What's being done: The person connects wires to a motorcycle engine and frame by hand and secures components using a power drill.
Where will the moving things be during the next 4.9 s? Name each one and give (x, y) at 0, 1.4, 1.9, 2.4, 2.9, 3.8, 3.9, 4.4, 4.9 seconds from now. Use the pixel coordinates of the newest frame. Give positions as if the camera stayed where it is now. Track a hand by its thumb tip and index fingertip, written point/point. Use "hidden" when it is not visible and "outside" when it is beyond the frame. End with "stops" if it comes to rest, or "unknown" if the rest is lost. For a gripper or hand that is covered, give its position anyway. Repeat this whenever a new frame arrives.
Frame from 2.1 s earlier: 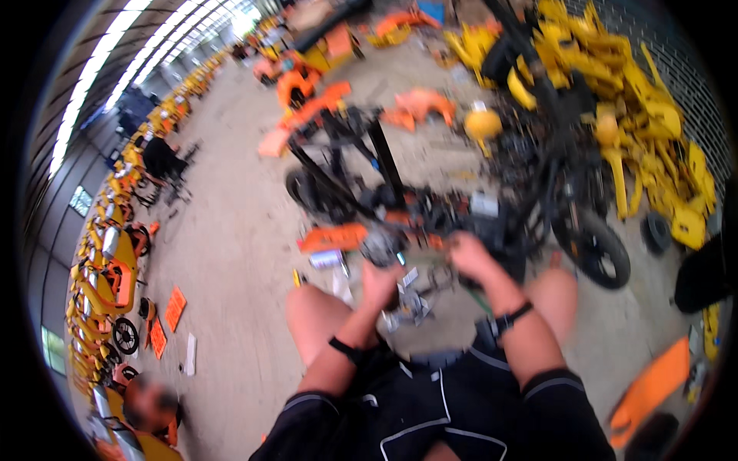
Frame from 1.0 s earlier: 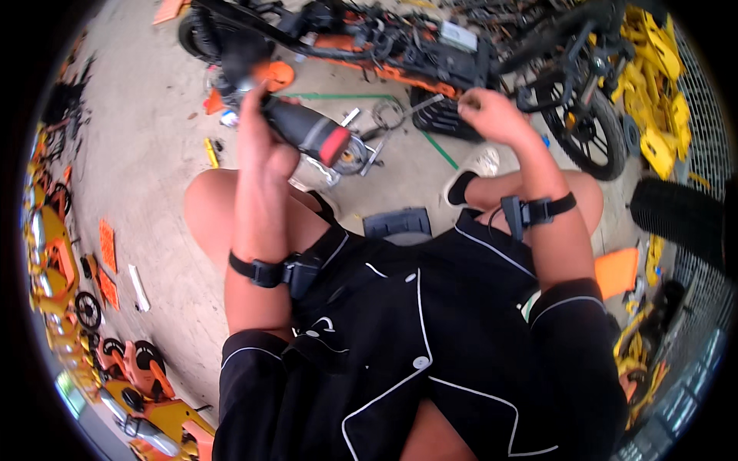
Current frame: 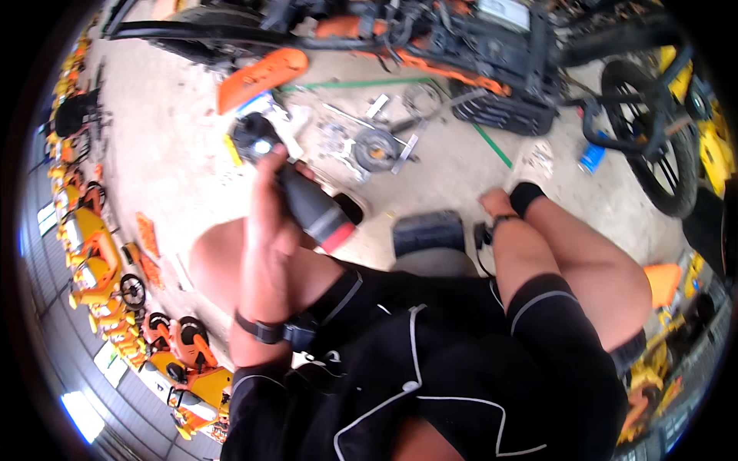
grey and black cordless drill: (293, 184) (324, 107) (294, 107) (245, 161) (272, 121) (281, 125) (288, 117) (283, 121) (283, 122)
left hand: (281, 149)/(297, 163) (373, 122)/(356, 116) (349, 127)/(292, 110) (314, 176)/(238, 144) (327, 136)/(283, 115) (336, 129)/(318, 105) (338, 121)/(327, 107) (343, 129)/(305, 101) (344, 134)/(285, 106)
right hand: (479, 201)/(488, 203) (428, 130)/(431, 111) (341, 111)/(351, 79) (297, 183)/(298, 139) (306, 141)/(314, 111) (303, 131)/(311, 100) (306, 111)/(315, 86) (314, 105)/(317, 85) (324, 115)/(324, 91)

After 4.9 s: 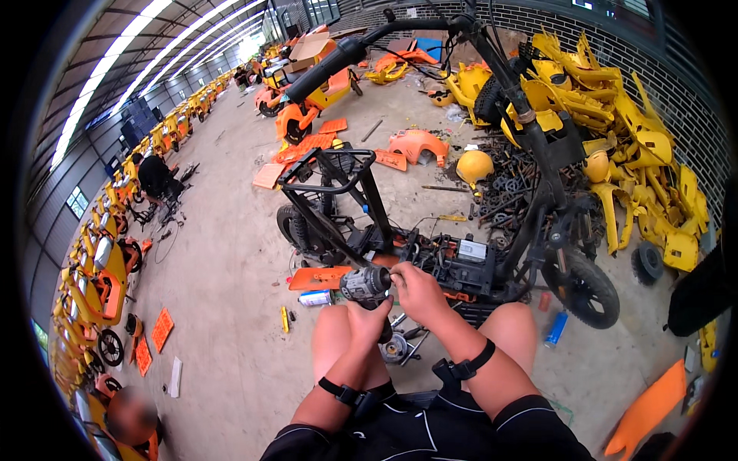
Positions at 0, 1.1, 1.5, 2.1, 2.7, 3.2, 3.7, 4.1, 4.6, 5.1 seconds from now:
grey and black cordless drill: (367, 287) (384, 293) (390, 309) (390, 307) (383, 302) (383, 301) (381, 304) (382, 308) (365, 309) (343, 312)
left hand: (391, 298)/(368, 282) (404, 307)/(396, 292) (401, 316)/(413, 306) (413, 315)/(410, 300) (406, 311)/(401, 296) (404, 311)/(400, 298) (401, 312)/(396, 298) (401, 318)/(397, 302) (387, 315)/(381, 301) (364, 319)/(357, 307)
right hand: (394, 277)/(394, 271) (420, 267)/(418, 268) (417, 265)/(417, 270) (412, 273)/(408, 269) (404, 268)/(414, 249) (402, 268)/(403, 260) (402, 268)/(398, 264) (406, 270)/(403, 272) (422, 250)/(417, 250) (449, 239)/(466, 218)

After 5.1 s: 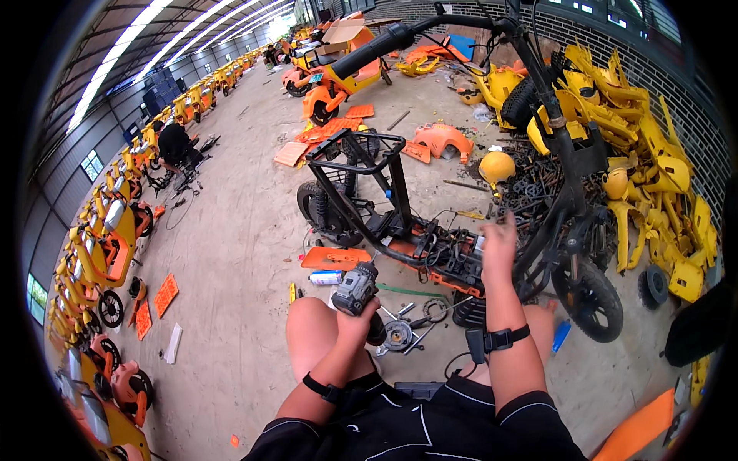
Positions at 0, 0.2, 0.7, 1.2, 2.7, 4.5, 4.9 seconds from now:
grey and black cordless drill: (356, 292) (358, 289) (362, 292) (391, 296) (397, 290) stops
left hand: (376, 301)/(371, 288) (376, 297)/(371, 286) (379, 299)/(379, 289) (388, 319)/(392, 287) (400, 305)/(399, 286) unknown
right hand: (470, 230)/(488, 213) (402, 274)/(399, 237) (419, 265)/(419, 258) (384, 324)/(395, 289) (389, 307)/(387, 296) stops

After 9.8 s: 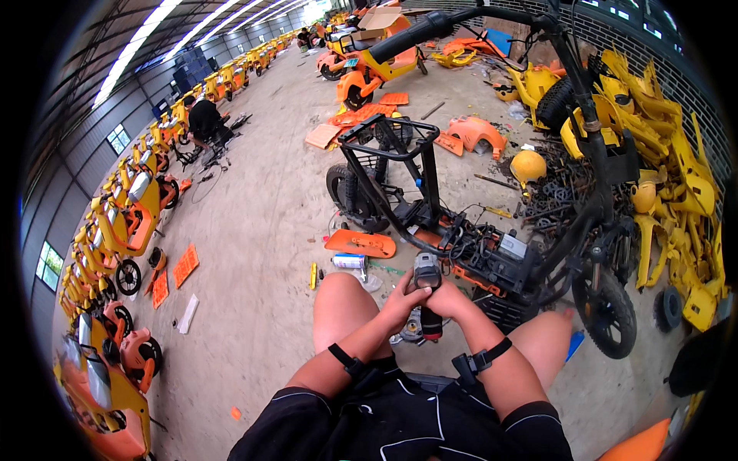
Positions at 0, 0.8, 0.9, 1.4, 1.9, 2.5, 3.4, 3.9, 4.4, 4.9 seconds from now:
grey and black cordless drill: (427, 275) (427, 266) (439, 264) (493, 253) (501, 248) (530, 248) (525, 245) (549, 219) (543, 49) (575, 29)
black scooter handlebar and front fork: (586, 104) (586, 104) (586, 104) (586, 104) (586, 104) (579, 107) (582, 105) (581, 98) (539, 14) outside
left hand: (427, 289)/(422, 270) (427, 286)/(422, 266) (428, 287)/(424, 264) (417, 284)/(420, 272) (396, 234)/(402, 222) (404, 57)/(386, 39) (404, 25)/(379, 16) (426, 15)/outside outside outside
right hand: (412, 299)/(418, 284) (420, 281)/(429, 268) (426, 279)/(430, 270) (485, 251)/(479, 239) (495, 261)/(477, 228) (531, 276)/(498, 227) (526, 263)/(501, 224) (533, 251)/(518, 191) (523, 84)/(491, 36) (549, 68)/(514, 13)

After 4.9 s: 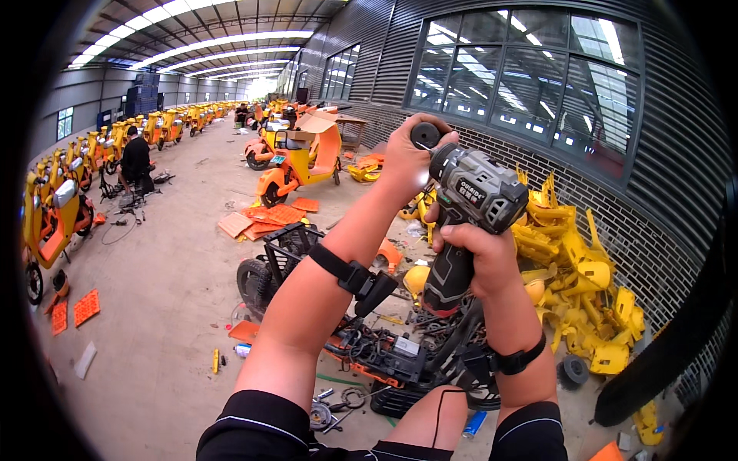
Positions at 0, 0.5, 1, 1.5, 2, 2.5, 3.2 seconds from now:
grey and black cordless drill: (470, 207) (477, 198) (464, 145) (451, 135) (450, 126) (440, 168) (387, 297)
black scooter handlebar and front fork: (427, 135) (439, 134) (471, 209) (471, 216) (470, 207) (483, 314) (465, 218)
left hand: (457, 137)/(448, 132) (463, 135)/(447, 137) (463, 141)/(451, 120) (454, 142)/(454, 125) (437, 142)/(435, 126) (423, 157)/(411, 124) (339, 168)/(333, 162)
right hand: (450, 231)/(440, 193) (451, 218)/(445, 191) (466, 188)/(465, 163) (460, 182)/(464, 168) (454, 182)/(458, 173) (419, 208)/(420, 196) (366, 323)/(378, 286)

